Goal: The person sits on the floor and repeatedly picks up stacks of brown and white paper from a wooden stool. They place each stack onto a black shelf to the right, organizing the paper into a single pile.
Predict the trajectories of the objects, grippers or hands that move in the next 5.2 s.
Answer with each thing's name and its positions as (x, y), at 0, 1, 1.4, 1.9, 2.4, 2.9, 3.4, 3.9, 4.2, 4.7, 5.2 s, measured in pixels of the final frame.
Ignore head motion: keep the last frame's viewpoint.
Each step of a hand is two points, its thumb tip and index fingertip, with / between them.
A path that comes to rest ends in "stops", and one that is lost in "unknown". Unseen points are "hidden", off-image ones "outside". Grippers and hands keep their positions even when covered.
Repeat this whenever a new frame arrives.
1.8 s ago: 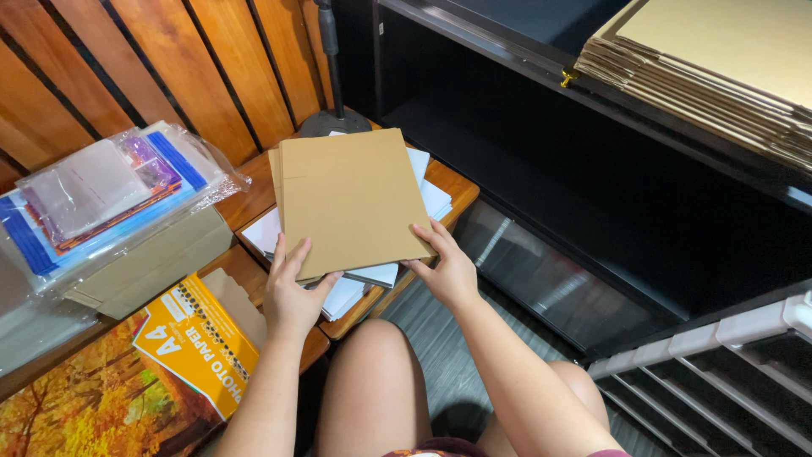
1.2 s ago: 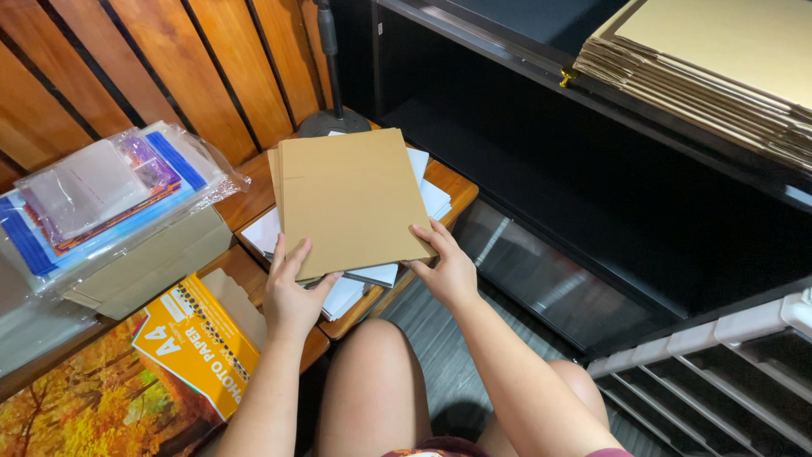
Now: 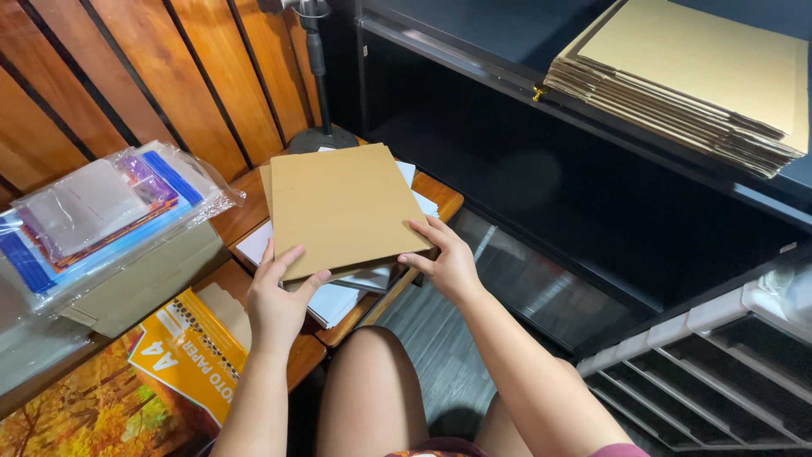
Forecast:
flat brown cardboard sheet: (345, 209) (485, 68) (642, 23) (716, 19) (715, 35) (703, 47) (701, 50) (702, 51) stops
left hand: (327, 272)/(299, 248) (442, 151)/(412, 115) (569, 85)/(550, 52) (631, 62)/(623, 27) (635, 64)/(632, 36) (634, 69)/(629, 49) (625, 66)/(615, 43) (623, 67)/(616, 47) (624, 66)/(616, 52) (623, 67)/(618, 51) (615, 76)/(609, 29)
right hand: (397, 257)/(410, 218) (563, 154)/(601, 112) (705, 116)/(755, 85) (748, 100)/(796, 77) (743, 99)/(776, 92) (729, 105)/(761, 105) (751, 110)/(773, 102) (749, 114)/(774, 102) (750, 117)/(776, 109) (750, 118)/(772, 116) (761, 115)/(794, 106)

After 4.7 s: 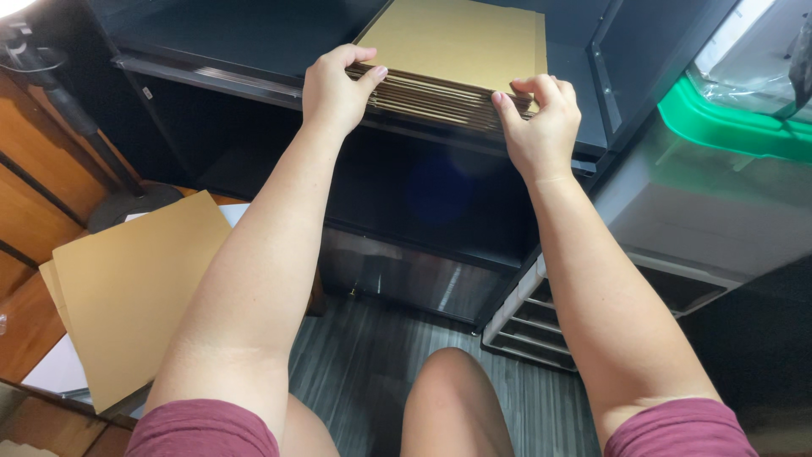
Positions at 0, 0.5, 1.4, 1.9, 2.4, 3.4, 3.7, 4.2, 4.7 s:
flat brown cardboard sheet: (452, 41) (454, 41) (447, 61) stops
flat brown cardboard sheet: (137, 287) (137, 287) (137, 287) (137, 300) (126, 302) stops
left hand: (383, 69)/(375, 54) (380, 78)/(359, 34) (161, 358)/(135, 342) (172, 373)/(113, 352) stops
right hand: (497, 95)/(512, 90) (501, 92)/(522, 79) (333, 229)/(330, 224) (239, 331)/(242, 281) (230, 340)/(230, 284) stops

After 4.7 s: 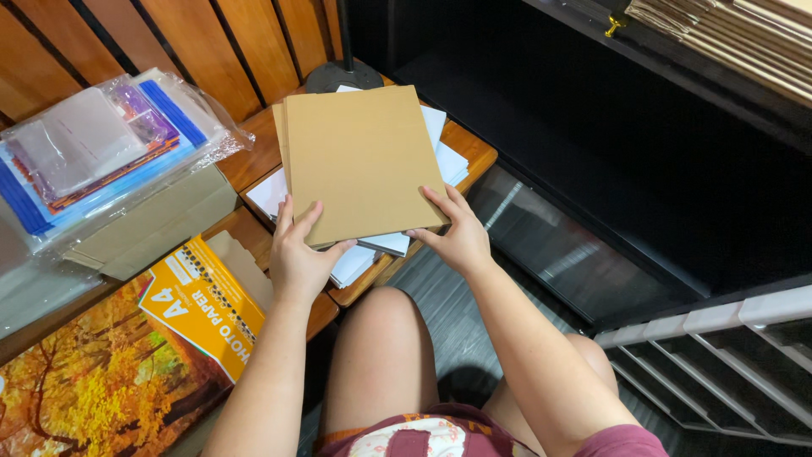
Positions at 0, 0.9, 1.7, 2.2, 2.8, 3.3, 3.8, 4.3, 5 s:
flat brown cardboard sheet: (360, 163) (359, 163) (360, 163) (358, 163) (361, 162) (377, 144) (456, 46) outside outside
left hand: (355, 242)/(318, 203) (355, 241)/(318, 203) (354, 241)/(318, 202) (350, 240)/(318, 201) (349, 234)/(313, 197) (355, 219)/(324, 186) (407, 145)/(377, 100) (586, 11)/outside outside
right hand: (409, 233)/(424, 186) (410, 233)/(425, 187) (411, 233)/(426, 187) (411, 234)/(426, 187) (410, 223)/(429, 176) (430, 207)/(450, 161) (517, 141)/(560, 79) (747, 49)/outside outside

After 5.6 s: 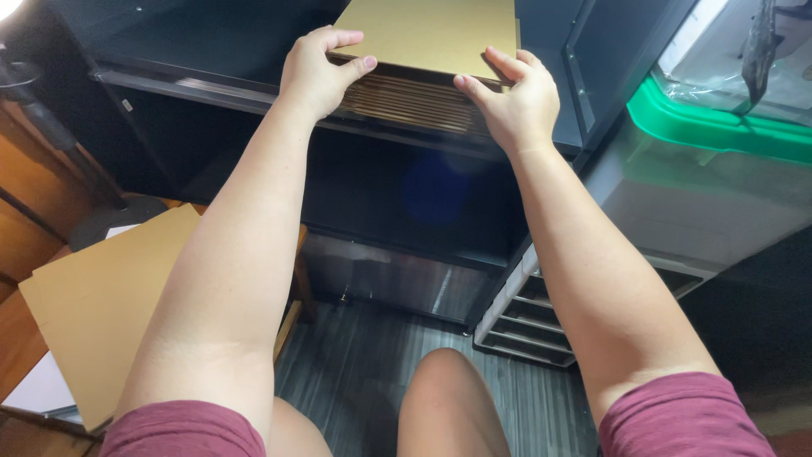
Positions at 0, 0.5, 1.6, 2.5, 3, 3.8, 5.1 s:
flat brown cardboard sheet: (429, 25) (429, 41) (430, 44) (428, 58) stops
left hand: (374, 61)/(361, 38) (376, 72)/(363, 51) (377, 74)/(362, 52) (344, 146)/(324, 114) (227, 346)/(205, 323) (164, 395)/(108, 371) (161, 385)/(107, 369)
right hand: (458, 78)/(487, 55) (458, 87)/(482, 68) (460, 86)/(480, 72) (481, 103)/(496, 83) (343, 228)/(341, 221) (215, 351)/(219, 298) (214, 350)/(221, 298)

